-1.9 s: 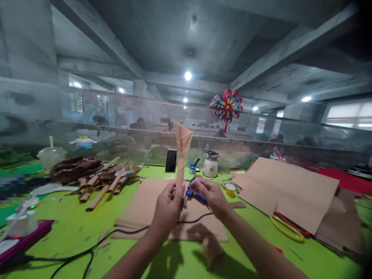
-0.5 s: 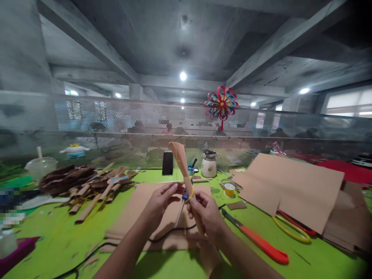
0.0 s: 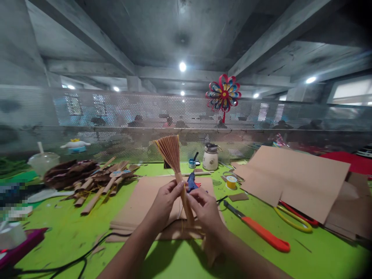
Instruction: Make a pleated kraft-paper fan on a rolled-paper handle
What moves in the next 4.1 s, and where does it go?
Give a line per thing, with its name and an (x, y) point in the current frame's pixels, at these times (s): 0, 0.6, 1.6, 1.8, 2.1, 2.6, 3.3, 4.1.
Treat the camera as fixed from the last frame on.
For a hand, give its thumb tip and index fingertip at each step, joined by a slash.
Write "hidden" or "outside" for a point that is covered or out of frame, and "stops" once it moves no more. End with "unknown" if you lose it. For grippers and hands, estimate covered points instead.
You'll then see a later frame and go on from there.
pleated kraft-paper fan with rolled handle and yellow string: (179, 177) (194, 180) (187, 181) (180, 177) (172, 175) (174, 175) (173, 174) (175, 172)
left hand: (185, 184)/(189, 186) (192, 190)/(191, 199) (189, 189)/(189, 191) (182, 184)/(185, 183) (174, 178)/(179, 182) (177, 179)/(179, 178) (175, 176)/(177, 175) (177, 177)/(181, 179)
right hand: (188, 195)/(187, 199) (208, 174)/(209, 176) (204, 176)/(203, 176) (212, 171)/(213, 176) (216, 168)/(218, 173) (196, 180)/(195, 184) (165, 218)/(169, 219) (170, 218)/(175, 223)

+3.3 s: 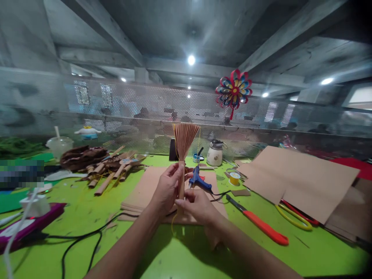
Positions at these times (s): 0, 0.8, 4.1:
pleated kraft-paper fan with rolled handle and yellow string: (181, 164) (184, 162) (162, 160)
left hand: (184, 165)/(185, 165) (186, 166)/(190, 169) (161, 162)/(164, 163)
right hand: (173, 202)/(175, 204) (177, 203)/(182, 208) (180, 230)/(179, 250)

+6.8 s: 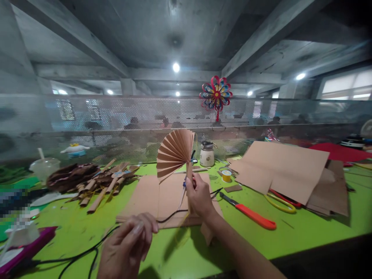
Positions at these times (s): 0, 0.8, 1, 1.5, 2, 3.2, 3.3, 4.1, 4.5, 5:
pleated kraft-paper fan with rolled handle and yellow string: (187, 164) (193, 173) (195, 169) (195, 165) (192, 164) (164, 154) (165, 154) (153, 155) (150, 155) (159, 161)
left hand: (144, 224)/(143, 243) (187, 218)/(188, 236) (187, 218)/(189, 234) (187, 218)/(189, 235) (167, 210)/(171, 216) (176, 169)/(178, 176) (176, 168)/(178, 177) (164, 168)/(166, 171) (158, 168)/(163, 167) (171, 176)/(171, 182)
right hand: (189, 179)/(186, 177) (191, 178)/(190, 181) (192, 177)/(192, 181) (192, 177)/(193, 180) (189, 180)/(190, 181) (186, 173)/(185, 175) (198, 162)/(198, 159) (177, 183)/(175, 193) (173, 259)/outside (198, 211)/(191, 202)

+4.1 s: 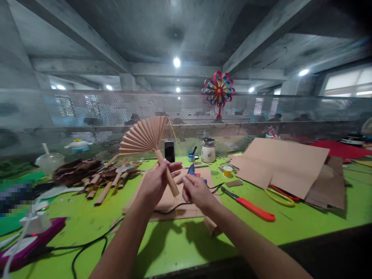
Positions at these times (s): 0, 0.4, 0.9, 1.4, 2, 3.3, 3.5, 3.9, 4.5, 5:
pleated kraft-paper fan with rolled handle and yellow string: (158, 150) (154, 150) (164, 155) (157, 167) (155, 189) (138, 198) (148, 200) (150, 222) (173, 205) (170, 206)
left hand: (168, 162)/(170, 166) (162, 162)/(167, 161) (176, 169)/(176, 175) (173, 182)/(172, 183) (165, 182)/(163, 187) (146, 183)/(147, 194) (155, 210)/(162, 206) outside/(192, 218) (214, 211)/(207, 191) (198, 208)/(200, 206)
right hand: (181, 176)/(179, 186) (179, 245)/(176, 264) (203, 201)/(196, 194) (172, 221)/(175, 235) (181, 244)/(177, 259) (176, 228)/(174, 242) (185, 224)/(184, 237) (196, 228)/(199, 243) (217, 202)/(229, 213) (213, 204)/(221, 216)

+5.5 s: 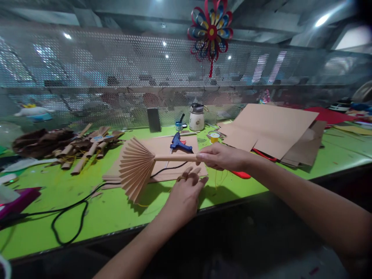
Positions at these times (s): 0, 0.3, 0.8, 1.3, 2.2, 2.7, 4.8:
pleated kraft-paper fan with rolled handle and yellow string: (154, 158) (159, 157) (156, 157) (147, 160) (160, 156) (162, 158) (150, 184)
curled kraft-paper strip: (195, 175) (189, 180) (182, 183) (174, 175) (179, 169) (189, 182) (181, 183)
left hand: (194, 193)/(208, 180) (188, 181)/(194, 180) (183, 173)/(188, 179) (178, 170)/(180, 186) (190, 171)/(185, 165) (181, 185)/(186, 178) (180, 192)/(184, 188)
right hand: (197, 157)/(201, 168) (201, 158)/(202, 167) (201, 160)/(200, 169) (193, 161)/(194, 170) (201, 160)/(202, 169) (204, 161)/(206, 171) (189, 185)/(195, 189)

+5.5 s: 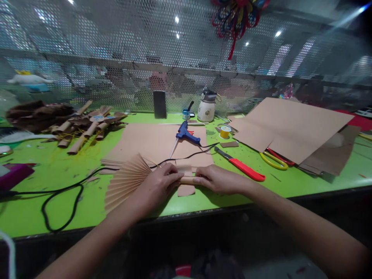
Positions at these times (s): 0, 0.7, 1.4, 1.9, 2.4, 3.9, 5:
curled kraft-paper strip: (185, 180) (184, 177) (184, 175) (185, 177) (184, 176) (183, 170) (184, 171)
left hand: (181, 181)/(185, 179) (181, 181)/(183, 184) (182, 182)/(185, 184) (184, 180)/(186, 183) (183, 179)/(185, 181) (174, 176)/(175, 177) (182, 179)/(185, 179)
right hand: (192, 180)/(197, 184) (193, 159)/(194, 163) (184, 162)/(181, 156) (191, 159)/(189, 162) (199, 195)/(196, 195) (192, 169)/(191, 173) (190, 177)/(191, 181)

